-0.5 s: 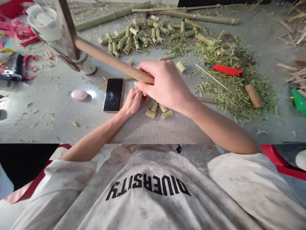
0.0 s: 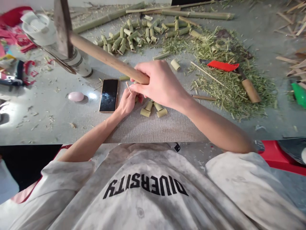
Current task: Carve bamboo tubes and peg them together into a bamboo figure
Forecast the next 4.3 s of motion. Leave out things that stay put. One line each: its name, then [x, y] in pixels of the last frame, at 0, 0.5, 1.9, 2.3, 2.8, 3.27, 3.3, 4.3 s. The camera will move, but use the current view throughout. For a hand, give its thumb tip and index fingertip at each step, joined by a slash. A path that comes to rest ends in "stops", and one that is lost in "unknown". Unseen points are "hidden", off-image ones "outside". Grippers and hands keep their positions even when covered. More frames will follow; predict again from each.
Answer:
wooden-handled hammer: [93, 51] [78, 43] [147, 63] [150, 70] [147, 74] [106, 64] [105, 64] [102, 53]
thin pointed bamboo peg: [128, 87] [130, 89] [132, 88] [132, 89] [133, 89] [136, 88] [136, 88] [135, 90]
right hand: [133, 87]/[136, 87] [118, 75]/[130, 81] [175, 85]/[192, 98] [174, 88]/[194, 100] [171, 91]/[187, 103] [133, 91]/[136, 92] [133, 91]/[137, 92] [130, 85]/[135, 88]

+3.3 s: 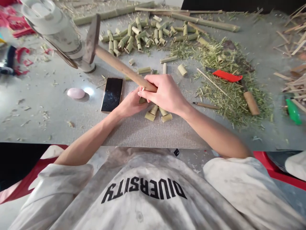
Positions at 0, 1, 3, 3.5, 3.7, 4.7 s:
wooden-handled hammer: [115, 63] [114, 50] [166, 73] [194, 41] [166, 95] hidden
left hand: [149, 103]/[150, 95] [144, 100]/[140, 102] [148, 97]/[143, 102] [147, 97]/[143, 102] [148, 98]/[143, 103] [145, 100]/[142, 103]
right hand: [141, 93]/[145, 95] [138, 87]/[144, 91] [197, 90]/[216, 108] [207, 92]/[220, 111] [185, 105]/[197, 116] unknown

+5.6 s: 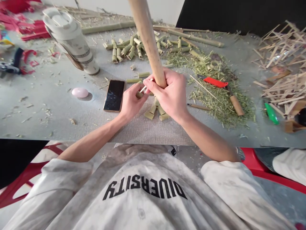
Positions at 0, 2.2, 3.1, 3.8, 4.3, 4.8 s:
wooden-handled hammer: [145, 29] [175, 70] [188, 57] [194, 44] [170, 86] [184, 83]
thin pointed bamboo peg: [144, 88] [144, 91] [145, 90] [145, 92] [144, 93] [151, 91]
left hand: [147, 94]/[144, 95] [145, 104]/[144, 100] [145, 104]/[144, 101] [145, 104]/[144, 100] [145, 104]/[144, 101] [143, 102]/[143, 94]
right hand: [143, 79]/[147, 86] [196, 88]/[200, 102] [198, 95]/[200, 107] [202, 89]/[203, 106] [188, 100]/[191, 109] [191, 90]/[193, 87]

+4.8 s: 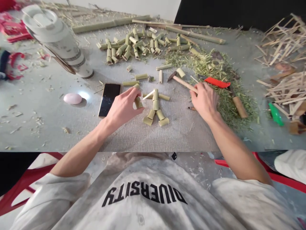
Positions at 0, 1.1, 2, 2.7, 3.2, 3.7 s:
short bamboo tube with a side hole: [138, 102] [138, 100] [134, 99] [133, 92] stops
thin pointed bamboo peg: [149, 95] [146, 98] [144, 104] [141, 98] stops
left hand: [141, 107]/[140, 99] [139, 104]/[144, 89] [141, 101]/[138, 101] [140, 92]/[134, 95] [138, 89]/[132, 94] [139, 90]/[133, 93]
right hand: [192, 92]/[193, 88] [152, 92]/[148, 99] [149, 98]/[149, 105] [153, 98]/[150, 104] [152, 101]/[148, 105] [153, 99]/[149, 104]

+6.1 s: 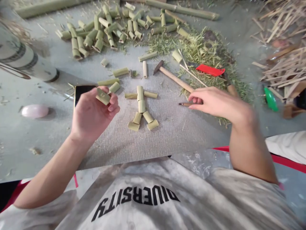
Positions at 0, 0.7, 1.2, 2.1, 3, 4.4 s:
short bamboo tube with a side hole: [103, 97] [105, 103] [105, 105] [106, 103] [109, 107] [100, 106]
red utility knife: [209, 70] [206, 68] [193, 73] [117, 98] [119, 104] [119, 109]
left hand: [101, 88]/[106, 93] [118, 105]/[111, 99] [121, 114]/[109, 99] [122, 113]/[113, 98] [126, 114]/[113, 102] [122, 114]/[104, 99]
right hand: [189, 106]/[191, 105] [199, 68]/[202, 65] unknown

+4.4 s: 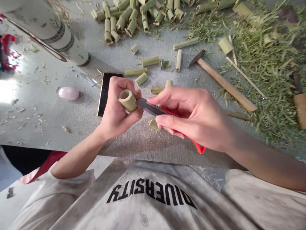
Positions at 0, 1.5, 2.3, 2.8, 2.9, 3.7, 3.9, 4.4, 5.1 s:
short bamboo tube with a side hole: [128, 100] [131, 97] [139, 95] [142, 97] [142, 98] [139, 100] stops
red utility knife: [171, 122] [176, 122] [167, 109] [169, 110] [169, 111] [177, 133] [183, 137] [166, 114] [171, 131]
left hand: [149, 112]/[133, 93] [149, 113]/[134, 92] [130, 82]/[138, 94] [137, 88]/[153, 92] [137, 94]/[154, 91] [134, 104]/[152, 94] [135, 109]/[151, 92] [122, 96]/[147, 97] [131, 104]/[146, 99]
right hand: [157, 117]/[147, 110] [156, 116]/[151, 105] [166, 108]/[160, 108] [165, 110]/[158, 107] [164, 111]/[158, 107] [151, 113]/[161, 125] [153, 109]/[158, 123] [161, 116]/[156, 118] [152, 117]/[163, 128]

